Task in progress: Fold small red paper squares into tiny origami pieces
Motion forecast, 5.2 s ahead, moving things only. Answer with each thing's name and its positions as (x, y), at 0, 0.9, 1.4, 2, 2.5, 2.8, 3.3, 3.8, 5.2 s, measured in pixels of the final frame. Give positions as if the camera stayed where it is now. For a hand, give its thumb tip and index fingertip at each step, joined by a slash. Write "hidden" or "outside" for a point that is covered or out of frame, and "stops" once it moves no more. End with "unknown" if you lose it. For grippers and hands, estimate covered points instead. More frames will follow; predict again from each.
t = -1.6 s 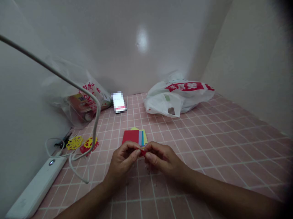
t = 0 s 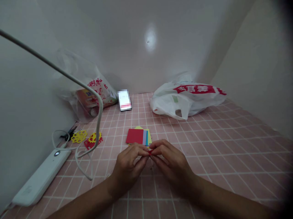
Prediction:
left hand: (146, 155)/(150, 157) (148, 156)/(145, 150) (148, 151)/(148, 156) (147, 153)/(148, 156) (149, 152)/(147, 151) (152, 158)/(150, 154) (147, 155)/(147, 158) (148, 152)/(148, 156) (151, 153)/(147, 145)
right hand: (154, 154)/(152, 158) (154, 156)/(154, 157) (151, 155)/(157, 153) (149, 152)/(151, 150) (149, 151)/(151, 155) (152, 153)/(154, 158) (150, 155)/(154, 159) (151, 152)/(150, 153) (150, 155)/(151, 158)

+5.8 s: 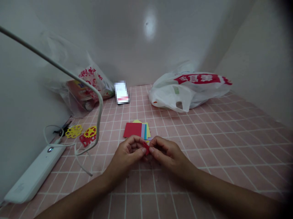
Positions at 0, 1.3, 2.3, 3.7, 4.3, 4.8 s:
right hand: (149, 149)/(152, 155) (151, 148)/(153, 152) (150, 149)/(146, 150) (149, 148)/(149, 152) (151, 149)/(151, 153) (149, 151)/(148, 153)

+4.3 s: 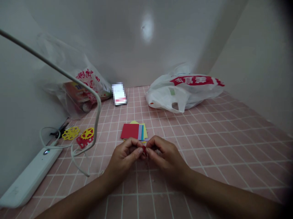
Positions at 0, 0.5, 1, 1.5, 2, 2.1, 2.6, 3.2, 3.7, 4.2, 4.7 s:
left hand: (145, 148)/(143, 149) (144, 153)/(142, 150) (141, 152)/(138, 147) (139, 150)/(135, 146) (139, 152)/(144, 150) (139, 152)/(146, 149) (138, 149)/(137, 145) (142, 150)/(141, 144) (144, 148)/(141, 141) (145, 149)/(143, 148) (144, 148)/(142, 148)
right hand: (148, 149)/(147, 153) (146, 152)/(144, 154) (146, 153)/(145, 158) (143, 152)/(144, 158) (141, 154)/(146, 157) (141, 153)/(147, 156) (144, 154)/(144, 153) (146, 152)/(148, 159) (147, 149)/(150, 154) (147, 149)/(149, 157) (145, 151)/(146, 154)

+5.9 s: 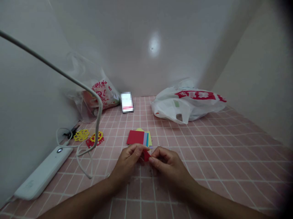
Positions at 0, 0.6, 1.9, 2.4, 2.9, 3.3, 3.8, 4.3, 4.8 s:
left hand: (145, 146)/(148, 154) (149, 152)/(148, 156) (148, 157)/(149, 156) (147, 157)/(148, 156) (147, 156)/(148, 156) (147, 156)/(148, 158) (145, 156)/(148, 157) (146, 155)/(149, 158) (148, 151)/(146, 154)
right hand: (149, 158)/(154, 164) (152, 151)/(151, 162) (149, 157)/(151, 161) (150, 159)/(151, 164) (150, 159)/(149, 163) stops

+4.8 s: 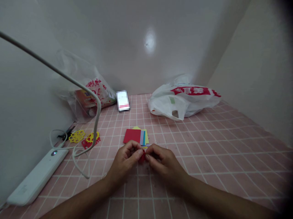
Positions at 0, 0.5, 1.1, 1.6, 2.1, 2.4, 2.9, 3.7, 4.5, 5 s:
small folded red paper: (143, 156) (144, 156) (145, 154) (146, 157) (145, 155) (144, 157) (146, 151) (146, 150) (145, 151) (145, 153)
left hand: (144, 150)/(142, 153) (146, 151)/(141, 152) (146, 153)/(143, 156) (146, 155)/(144, 157) (143, 151)/(141, 153) (144, 152)/(143, 154) (148, 157)/(145, 154) (145, 154)/(145, 156) (141, 149)/(145, 156) (144, 156)/(143, 149)
right hand: (147, 156)/(145, 161) (146, 156)/(145, 160) (146, 156)/(146, 162) (147, 156)/(147, 162) (146, 149)/(146, 156) (143, 152)/(145, 155) (144, 154)/(147, 156) (145, 152)/(148, 155) (147, 148)/(148, 156) (145, 150)/(147, 159)

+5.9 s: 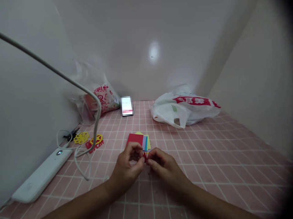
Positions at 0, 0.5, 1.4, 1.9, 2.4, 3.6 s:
left hand: (143, 158)/(142, 152) (144, 159)/(144, 152) (146, 157)/(145, 156) (146, 157)/(145, 157) (145, 158)/(145, 159) (148, 158)/(149, 160)
right hand: (147, 160)/(149, 163) (148, 162)/(149, 166) (148, 161)/(148, 166) (147, 161)/(147, 166) (147, 162)/(149, 169) (150, 154)/(152, 160)

